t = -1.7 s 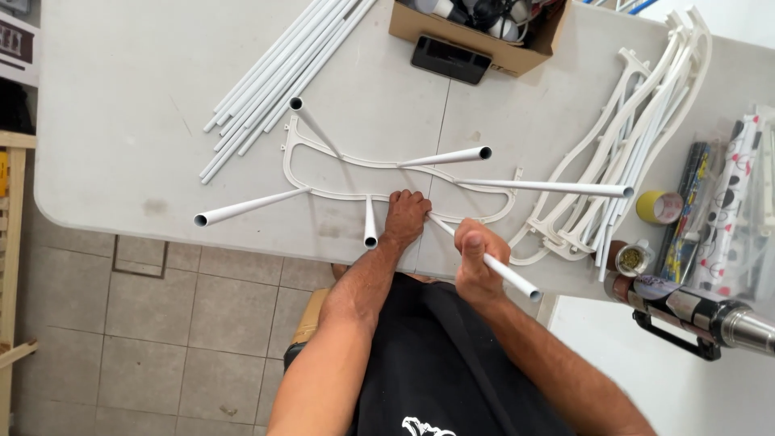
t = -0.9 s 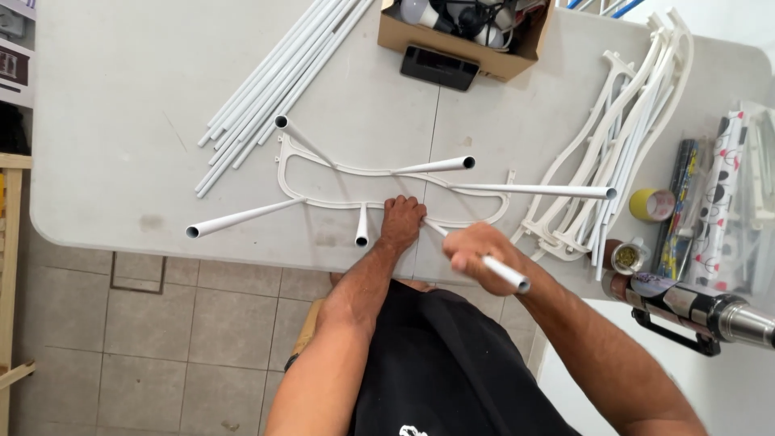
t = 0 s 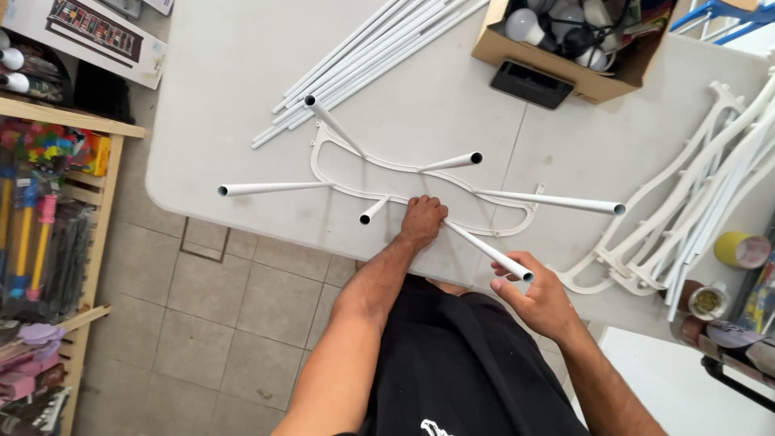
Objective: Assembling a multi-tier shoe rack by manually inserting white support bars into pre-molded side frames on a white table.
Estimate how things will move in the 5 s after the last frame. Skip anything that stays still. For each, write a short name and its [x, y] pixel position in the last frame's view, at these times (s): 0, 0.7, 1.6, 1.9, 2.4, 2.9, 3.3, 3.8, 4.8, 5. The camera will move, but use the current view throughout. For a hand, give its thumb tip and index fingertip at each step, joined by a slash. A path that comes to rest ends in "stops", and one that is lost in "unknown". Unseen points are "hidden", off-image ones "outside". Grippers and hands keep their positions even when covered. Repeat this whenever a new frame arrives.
white support bar: hidden [321, 0] outside outside [737, 299] [704, 365] [647, 294] [626, 267] [616, 228] [614, 233]
white support bar: hidden [328, 3] outside outside [729, 297] [582, 192] [546, 165] [531, 164] stops
left hand: [443, 221]/[441, 219] [251, 87]/[258, 87] [248, 35]/[246, 33] [101, 138]/[99, 137] [465, 385]/[461, 380] [479, 266]/[469, 267] [467, 233]/[463, 233] [466, 227]/[462, 227] stops
right hand: [491, 285]/[498, 263] [459, 348]/[464, 356] [460, 334]/[459, 342] [477, 315]/[481, 320] [622, 427]/[589, 342] [640, 337]/[631, 339] [600, 263]/[588, 267] [580, 243]/[571, 246] [554, 215]/[562, 215] [582, 233]/[585, 251]

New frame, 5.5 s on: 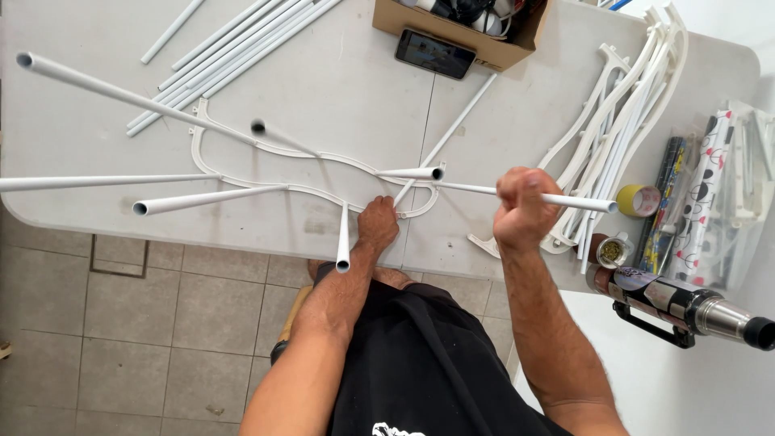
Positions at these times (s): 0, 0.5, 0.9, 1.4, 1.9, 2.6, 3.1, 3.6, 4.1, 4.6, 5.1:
white support bar: [446, 139] [474, 204] [518, 318] [499, 303] [490, 276] [455, 275] [467, 260] [473, 246] [481, 237] [456, 239] [456, 239]
left hand: [393, 212]/[390, 211] [389, 268]/[382, 275] [396, 261]/[395, 262] [404, 218]/[409, 211] [408, 219]/[409, 211] [409, 218]/[408, 215] [413, 211]/[409, 208] [415, 209]/[411, 205] [412, 209]/[408, 204] [374, 269]/[376, 251] [446, 278]/[448, 266]
right hand: [537, 171]/[515, 203] [441, 272]/[446, 227] [424, 291]/[412, 284] [441, 264]/[437, 267] [429, 247]/[431, 255] [428, 265]/[422, 262] [440, 250]/[429, 246] [459, 281]/[473, 281] [489, 231]/[474, 248] [565, 221]/[582, 215] [537, 201]/[558, 198]

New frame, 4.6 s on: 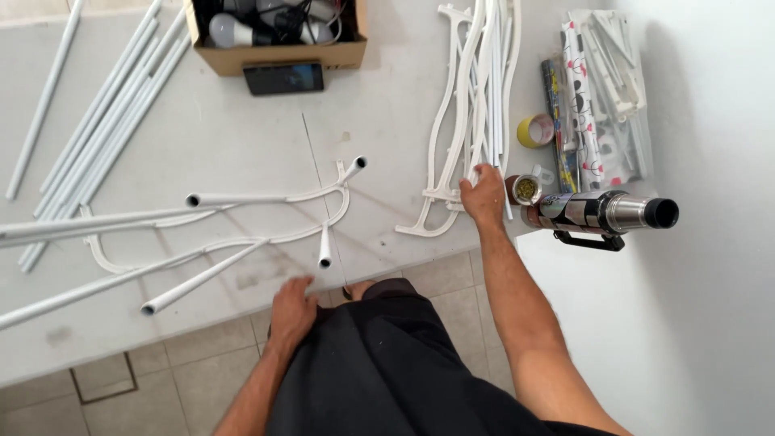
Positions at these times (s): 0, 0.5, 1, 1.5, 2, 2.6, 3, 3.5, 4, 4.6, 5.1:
wavy white plastic side frame: [487, 91] [487, 91] [487, 91] [487, 91] [490, 94] [500, 118] [496, 145] [463, 137] [454, 126] [441, 131] [436, 130]
bunch of white support bars: [495, 97] [495, 97] [495, 97] [495, 97] [495, 97] [495, 97] [495, 97] [495, 97] [495, 97] [471, 121] [471, 121]
left hand: [315, 297]/[311, 279] [385, 276]/[384, 264] [410, 238]/[406, 231] [378, 246]/[377, 233] [356, 266]/[353, 254] [370, 270]/[370, 258] [377, 274]/[374, 262] [377, 245]/[370, 240] [367, 224]/[367, 229] [357, 232]/[366, 234] [347, 233]/[357, 234]
right hand: [463, 181]/[477, 168] [437, 172]/[455, 160] [438, 170]/[452, 160] [474, 150]/[488, 146] [494, 137]/[493, 153] [501, 190]/[490, 207] [496, 216]/[486, 234] [458, 195]/[449, 201] [475, 142]/[475, 128] [456, 118]/[472, 117] [464, 130]/[474, 121]

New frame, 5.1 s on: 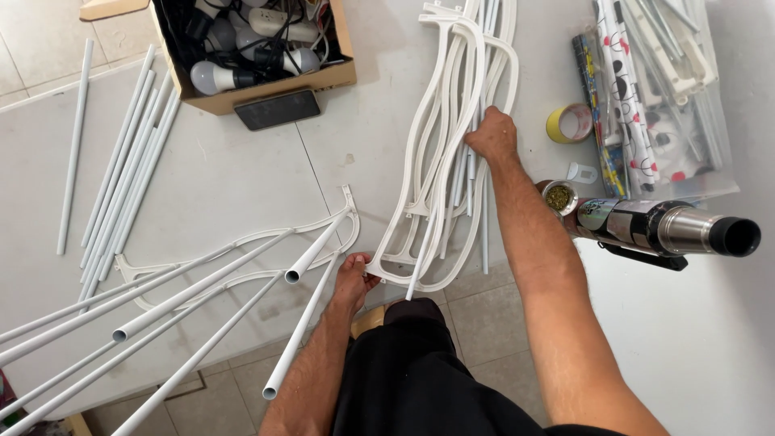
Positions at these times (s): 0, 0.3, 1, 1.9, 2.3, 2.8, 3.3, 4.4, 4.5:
bunch of white support bars: [475, 131] [475, 137] [483, 150] [496, 188] [514, 237] [535, 264] [545, 288] [556, 341] [562, 345]
white support bar: [430, 220] [430, 220] [430, 220] [430, 220] [430, 220] [430, 220] [430, 220] [398, 272] [388, 285]
left hand: [358, 257]/[368, 257] [354, 256]/[363, 254] [363, 255]/[365, 250] [360, 250]/[358, 243] [367, 254]/[353, 245] [372, 260]/[354, 244] [398, 286]/[389, 278] [348, 341]/[358, 341] [335, 353]/[340, 361]
right hand: [471, 139]/[482, 126] [459, 147]/[484, 129] [476, 149]/[490, 140] [486, 171]/[487, 163] [508, 214]/[500, 198] [540, 211]/[521, 195] [553, 228]/[533, 204] [579, 296]/[559, 259] [583, 302]/[561, 259]

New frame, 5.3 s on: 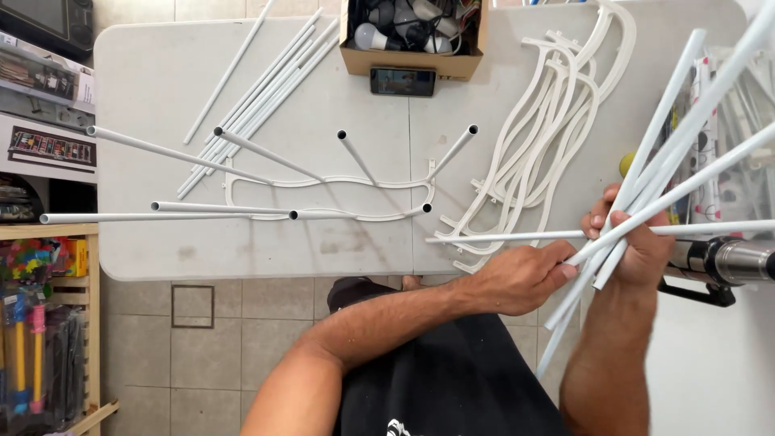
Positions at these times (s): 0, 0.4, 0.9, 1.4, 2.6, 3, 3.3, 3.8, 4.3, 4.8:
bunch of white support bars: [648, 206] [653, 210] [666, 225] [674, 147] [70, 265] outside [151, 52] [213, 66] [221, 69] [217, 81]
left hand: [573, 269]/[564, 267] [570, 268]/[560, 278] [540, 264]/[547, 256] [547, 282]/[555, 288] [264, 309]/[246, 276] outside [149, 131]/[147, 123] [204, 105]/[194, 84] [210, 110]/[196, 82] [199, 108]/[183, 83]
right hand: [615, 213]/[620, 193] [626, 223]/[635, 196] [649, 224]/[676, 192] [650, 133]/[677, 101] [419, 330]/[403, 289] [397, 293]/[401, 280] unknown

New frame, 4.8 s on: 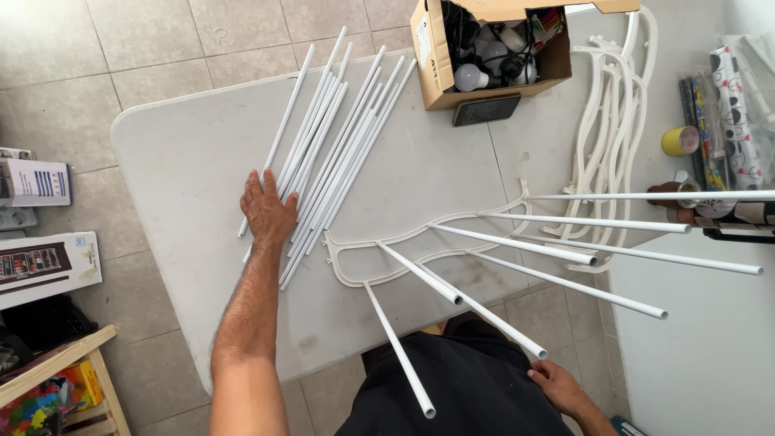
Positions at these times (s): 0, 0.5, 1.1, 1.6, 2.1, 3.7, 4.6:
wavy white plastic side frame: [602, 145] [602, 145] [593, 147] [643, 138] [724, 204] [685, 309] [552, 217]
left hand: [294, 194]/[265, 170] [274, 281]/[242, 281] [441, 367]/[421, 364] [448, 365]/[431, 360] [437, 354]/[421, 344] outside [458, 314]/[465, 294]
right hand: [529, 369]/[528, 375] [583, 298]/[579, 296] [607, 194]/[605, 192] [657, 196]/[649, 203] [755, 234]/[754, 227] outside [582, 231]/[607, 220]

